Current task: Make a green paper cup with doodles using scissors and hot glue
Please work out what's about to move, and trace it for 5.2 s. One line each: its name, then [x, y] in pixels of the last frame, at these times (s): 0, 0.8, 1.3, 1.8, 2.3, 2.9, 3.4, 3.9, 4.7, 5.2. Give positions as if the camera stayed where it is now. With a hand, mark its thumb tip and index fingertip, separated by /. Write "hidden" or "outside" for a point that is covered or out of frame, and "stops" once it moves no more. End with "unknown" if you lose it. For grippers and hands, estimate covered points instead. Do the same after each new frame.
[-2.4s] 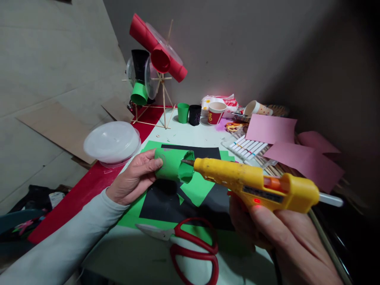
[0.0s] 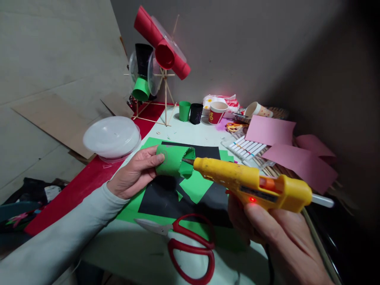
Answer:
green paper tube with doodles: [175, 161] [176, 163] [175, 162] [175, 161] [174, 160] [174, 158] [173, 159] [170, 152] [172, 153] [175, 159]
yellow hot glue gun: [252, 184] [257, 176] [255, 182] [254, 185] [253, 190] [250, 192] [250, 192] [255, 181] [249, 172] [249, 172]
left hand: [169, 155]/[177, 148] [169, 156]/[174, 154] [170, 155]/[177, 148] [169, 155]/[176, 148] [168, 155]/[175, 149] [166, 153]/[172, 148] [167, 151]/[171, 150] [163, 147]/[167, 144] [164, 148]/[167, 147] [167, 157]/[166, 149]
right hand: [241, 203]/[235, 222] [247, 190]/[250, 230] [247, 201]/[241, 229] [245, 209]/[231, 215] [240, 210]/[233, 225] [239, 212]/[234, 225] [237, 212]/[237, 233] [244, 199]/[240, 224] [251, 176]/[221, 190] [252, 178]/[220, 196]

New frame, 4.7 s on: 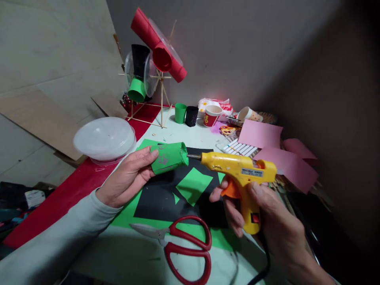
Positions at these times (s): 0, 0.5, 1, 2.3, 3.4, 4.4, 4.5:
green paper tube with doodles: [169, 157] [172, 162] [171, 162] [173, 164] [163, 155] stops
yellow hot glue gun: [243, 176] [244, 175] [246, 176] [246, 178] [257, 182] [248, 188] [247, 188]
left hand: [161, 151]/[164, 150] [164, 160]/[162, 152] [166, 160]/[163, 153] [169, 161]/[164, 156] [161, 154]/[156, 147] stops
right hand: [246, 180]/[218, 193] [247, 181]/[217, 199] [246, 180]/[218, 195] [239, 188]/[225, 211] [240, 180]/[236, 176] [218, 181]/[214, 181] [204, 178]/[192, 171]

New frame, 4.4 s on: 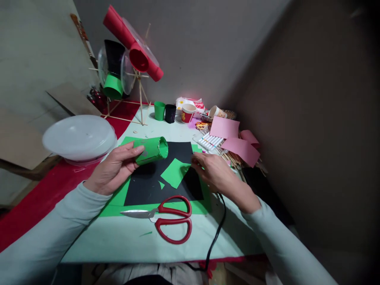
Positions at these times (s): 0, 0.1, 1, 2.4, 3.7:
green paper tube with doodles: [151, 150] [150, 149] [152, 148] [164, 156] [167, 159]
small green paper rectangle: [175, 173] [174, 173] [177, 175] [194, 141] [184, 148]
left hand: [147, 150]/[141, 143] [146, 150]/[139, 141] [150, 151]/[142, 145] [160, 159]/[162, 152] [171, 178]/[167, 160]
right hand: [195, 166]/[192, 167] [185, 166]/[174, 161] [185, 170]/[185, 169] [206, 158]/[200, 140] [195, 169]/[191, 149]

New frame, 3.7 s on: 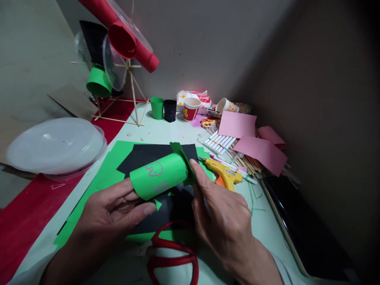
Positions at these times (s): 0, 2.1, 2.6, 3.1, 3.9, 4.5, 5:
green paper tube with doodles: [160, 176] [165, 199] [176, 182] [170, 174] [168, 171] [168, 169] [174, 167]
small green paper rectangle: [183, 160] [176, 177] [186, 178] [178, 179] [168, 184] [162, 182] [156, 179]
left hand: [163, 208]/[159, 176] [160, 225]/[179, 232] [185, 187]/[167, 201] [177, 182]/[166, 187] [160, 186]/[163, 154] [157, 172]/[161, 155] [157, 169]/[172, 168]
right hand: [199, 190]/[193, 162] [189, 180]/[165, 169] [195, 167]/[173, 183] [198, 169]/[191, 159] [181, 183]/[172, 158] [180, 180]/[178, 186] [182, 182]/[184, 183]

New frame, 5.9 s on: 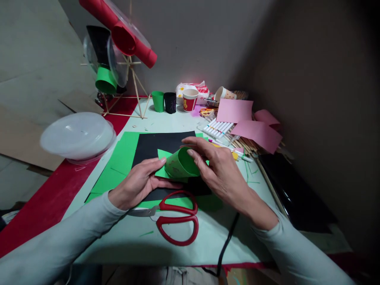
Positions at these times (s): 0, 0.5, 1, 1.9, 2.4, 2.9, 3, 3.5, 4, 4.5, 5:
green paper tube with doodles: [183, 163] [175, 157] [176, 159] [179, 155] [174, 156] [174, 166] [178, 162] [183, 164] [179, 159] [177, 164] [175, 162]
small green paper rectangle: [168, 167] [163, 165] [163, 164] [166, 152] [168, 163] [177, 177] [177, 179] [182, 179] [190, 163] [186, 166] [182, 175]
left hand: [170, 160]/[177, 162] [165, 157]/[173, 160] [161, 149]/[177, 151] [175, 172]/[166, 129] [181, 173]/[174, 149] [177, 181]/[179, 160] [176, 177]/[178, 155] [174, 168]/[179, 155] [168, 171]/[181, 172] [162, 173]/[176, 174] [170, 169]/[173, 173]
right hand: [189, 150]/[181, 144] [176, 167]/[174, 163] [177, 162]/[177, 168] [180, 159]/[174, 158] [194, 153]/[189, 140] [190, 173]/[179, 168] [187, 169]/[182, 169] [186, 169]/[183, 168] [203, 141]/[198, 139] [190, 152]/[185, 153] [199, 152]/[189, 143]

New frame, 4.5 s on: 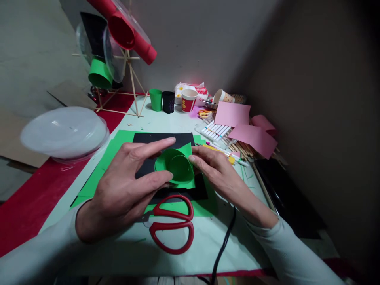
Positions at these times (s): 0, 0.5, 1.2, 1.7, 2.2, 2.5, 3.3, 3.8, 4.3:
green paper tube with doodles: [173, 167] [172, 165] [176, 159] [175, 160] [163, 163] [159, 167] [175, 202] [178, 199] [179, 186]
small green paper rectangle: [183, 169] [179, 180] [179, 175] [176, 175] [155, 155] [151, 155] [153, 169] [159, 170] [167, 157]
left hand: [158, 178]/[173, 180] [167, 173]/[169, 177] [172, 171]/[176, 145] [159, 151]/[157, 137] [158, 147]/[171, 148] [151, 144]/[171, 146] [154, 172]/[172, 146] [163, 171]/[176, 153] [162, 169]/[170, 148]
right hand: [188, 155]/[182, 156] [197, 155]/[187, 146] [196, 165]/[187, 168] [193, 164]/[187, 164] [182, 170]/[174, 174] [177, 181]/[167, 164] [184, 181]/[172, 175] [188, 185]/[176, 180] [185, 179]/[178, 174]

